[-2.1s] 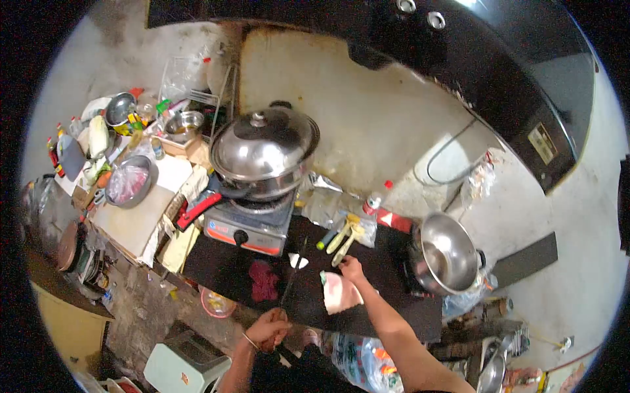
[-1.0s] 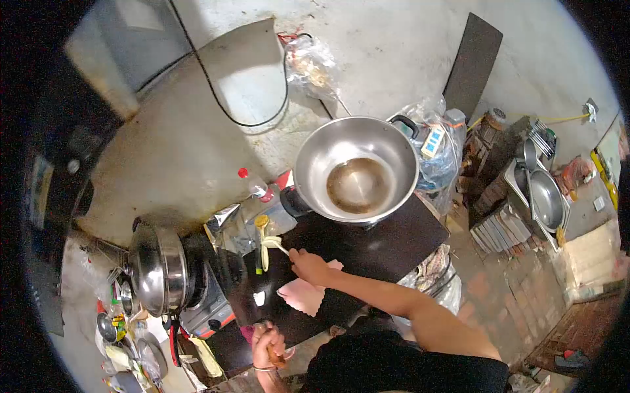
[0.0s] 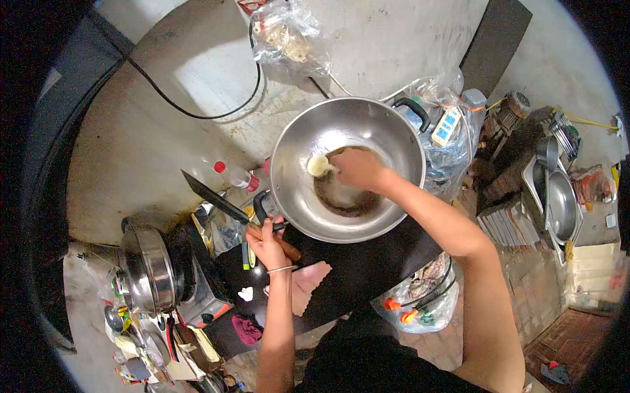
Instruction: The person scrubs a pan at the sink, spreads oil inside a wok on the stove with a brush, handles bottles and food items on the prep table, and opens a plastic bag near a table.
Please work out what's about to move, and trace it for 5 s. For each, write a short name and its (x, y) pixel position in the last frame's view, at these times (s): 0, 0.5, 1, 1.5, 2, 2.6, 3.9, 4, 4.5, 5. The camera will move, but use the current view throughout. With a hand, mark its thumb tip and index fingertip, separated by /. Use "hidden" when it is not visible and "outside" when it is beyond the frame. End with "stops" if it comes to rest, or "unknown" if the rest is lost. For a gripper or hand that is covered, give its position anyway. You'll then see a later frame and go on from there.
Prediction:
cream dish brush: (326, 168) (333, 156) (342, 151) (338, 177) (344, 149) (336, 152) (375, 208) (388, 172) (335, 187) (323, 187)
right hand: (343, 174)/(340, 170) (351, 163)/(352, 158) (358, 161)/(355, 156) (360, 180)/(355, 174) (358, 164)/(359, 161) (349, 172)/(348, 167) (399, 193)/(398, 187) (404, 180)/(403, 175) (361, 182)/(358, 176) (351, 181)/(346, 174)

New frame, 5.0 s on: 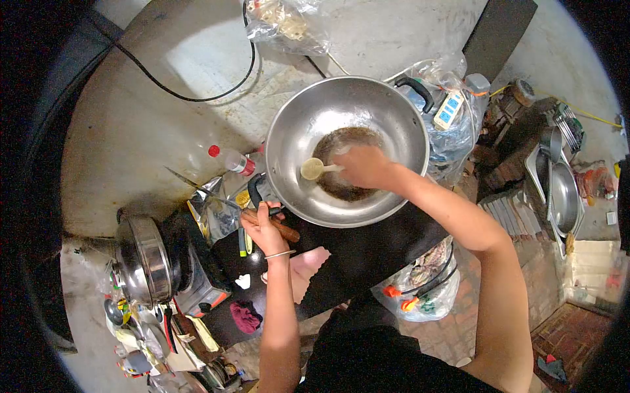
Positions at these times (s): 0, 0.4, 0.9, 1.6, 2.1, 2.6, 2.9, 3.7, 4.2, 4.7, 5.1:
cleaver with wooden handle: (219, 197) (219, 196) (221, 197) (219, 194) (217, 191) (215, 190) (214, 190) (222, 178) (231, 213) (240, 222) (241, 220)
cream dish brush: (322, 169) (338, 133) (387, 129) (399, 152) (375, 121) (328, 114) (341, 115) (322, 151) (342, 215) (308, 194) (324, 209)
steel wok with two black handles: (348, 151) (347, 151) (347, 153) (347, 153) (347, 152) (347, 152) (347, 152) (346, 152) (348, 164) (360, 172) (374, 179)
left hand: (262, 203)/(256, 206) (262, 203)/(256, 206) (262, 202)/(257, 206) (261, 201)/(258, 205) (262, 201)/(256, 205) (262, 202)/(256, 204) (262, 202)/(256, 204) (265, 205)/(255, 197) (270, 228)/(256, 218) (280, 239)/(260, 226) (288, 244)/(266, 230)
right hand: (351, 163)/(346, 156) (353, 150)/(348, 140) (403, 126)/(400, 121) (406, 133)/(402, 128) (386, 137)/(386, 133) (318, 123)/(314, 125) (341, 119)/(337, 122) (340, 181)/(345, 179) (365, 218)/(377, 218) (331, 213)/(325, 211) (352, 226)/(344, 231)

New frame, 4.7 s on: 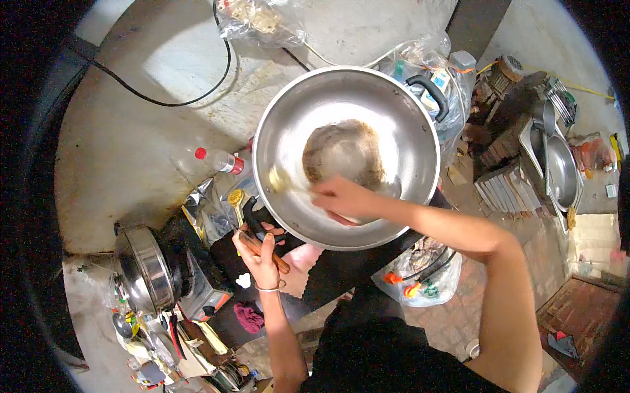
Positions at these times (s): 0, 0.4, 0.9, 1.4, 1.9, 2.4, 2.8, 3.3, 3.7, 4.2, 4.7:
cleaver with wooden handle: (228, 221) (228, 219) (219, 217) (226, 222) (231, 219) (215, 210) (229, 217) (222, 214) (208, 194) (211, 183) (216, 176)
cream dish brush: (293, 186) (311, 199) (408, 206) (325, 204) (411, 147) (393, 214) (422, 162) (373, 114) (321, 183) (413, 214) (427, 183)
steel wok with two black handles: (345, 158) (360, 164) (370, 166) (362, 159) (365, 156) (365, 158) (368, 157) (370, 157) (373, 161) (380, 161) (386, 162)
left hand: (270, 235)/(249, 223) (278, 238)/(255, 227) (276, 232)/(260, 231) (273, 226)/(258, 227) (276, 222)/(259, 222) (278, 224)/(260, 224) (279, 222)/(262, 223) (276, 221)/(258, 221) (278, 222)/(259, 220) (284, 217)/(267, 221) (289, 220)/(270, 217)
right hand: (318, 203)/(313, 202) (340, 215)/(334, 220) (439, 215)/(438, 211) (349, 224)/(344, 212) (441, 157)/(438, 156) (419, 215)/(414, 212) (442, 175)/(440, 170) (389, 152)/(388, 146) (351, 195)/(350, 188) (416, 235)/(420, 231) (436, 179)/(429, 174)

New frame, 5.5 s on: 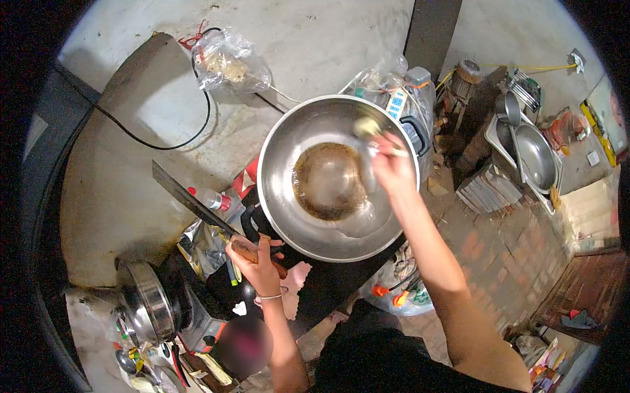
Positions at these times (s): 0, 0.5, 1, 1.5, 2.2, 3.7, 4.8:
cream dish brush: (379, 137) (357, 235) (384, 192) (334, 128) (357, 225) (379, 225) (346, 232)
right hand: (373, 147)/(366, 143) (364, 254)/(372, 251) (384, 207)/(385, 194) (344, 136)/(340, 134) (361, 239)/(361, 230) (390, 228)/(387, 226) (348, 242)/(357, 238)

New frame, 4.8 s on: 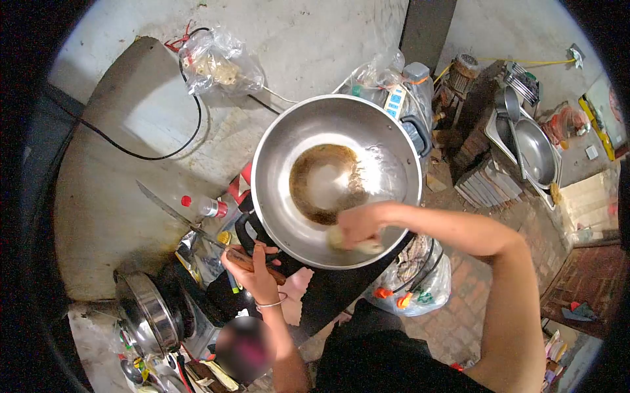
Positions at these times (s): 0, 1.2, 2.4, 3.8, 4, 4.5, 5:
cleaver with wooden handle: (190, 225) (199, 233) (298, 211) hidden hidden hidden hidden
cream dish brush: (350, 241) (353, 195) (390, 206) (255, 361) (265, 310) (264, 280) (261, 284)
steel wok with two black handles: (336, 181) (302, 182) stops
left hand: (257, 245)/(241, 246) (239, 254)/(228, 253) (292, 242)/(270, 225) outside outside outside outside
right hand: (352, 251)/(362, 246) (357, 187)/(348, 187) (399, 201)/(383, 190) (255, 349)/(255, 345) (265, 300)/(270, 302) (265, 270)/(272, 276) (274, 307)/(278, 306)

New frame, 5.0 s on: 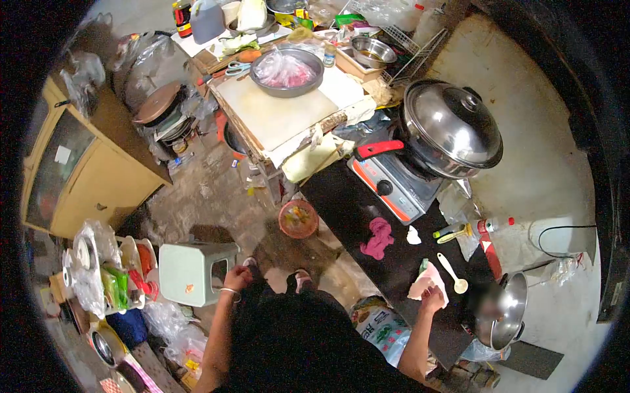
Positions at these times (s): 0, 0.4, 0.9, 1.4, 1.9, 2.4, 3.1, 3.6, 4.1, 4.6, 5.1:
magenta cloth: (377, 239) (377, 239) (378, 232) (381, 231) (333, 232) (282, 256) (261, 176) (220, 65) (210, 53) stops
white paper sheet: (195, 46) (195, 46) (195, 46) (195, 46) (195, 46) (195, 46) (195, 46) (189, 43) (186, 34) stops
left hand: (247, 271)/(247, 270) (197, 262)/(199, 264) (195, 226)/(197, 228) (200, 219)/(202, 220) (198, 142)/(200, 146) (192, 65)/(193, 66) (196, 61)/(198, 61) (189, 53)/(190, 56) (194, 43)/(197, 43) (199, 44)/(202, 42) (187, 39)/(193, 40)
right hand: (437, 285)/(434, 287) (340, 257)/(343, 251) (370, 238)/(386, 228) (370, 238)/(390, 226) (325, 234)/(339, 228) (282, 255)/(289, 252) (261, 192)/(279, 189) (221, 89)/(234, 72) (196, 53)/(198, 50) (202, 48)/(206, 47) (201, 44)/(204, 41)

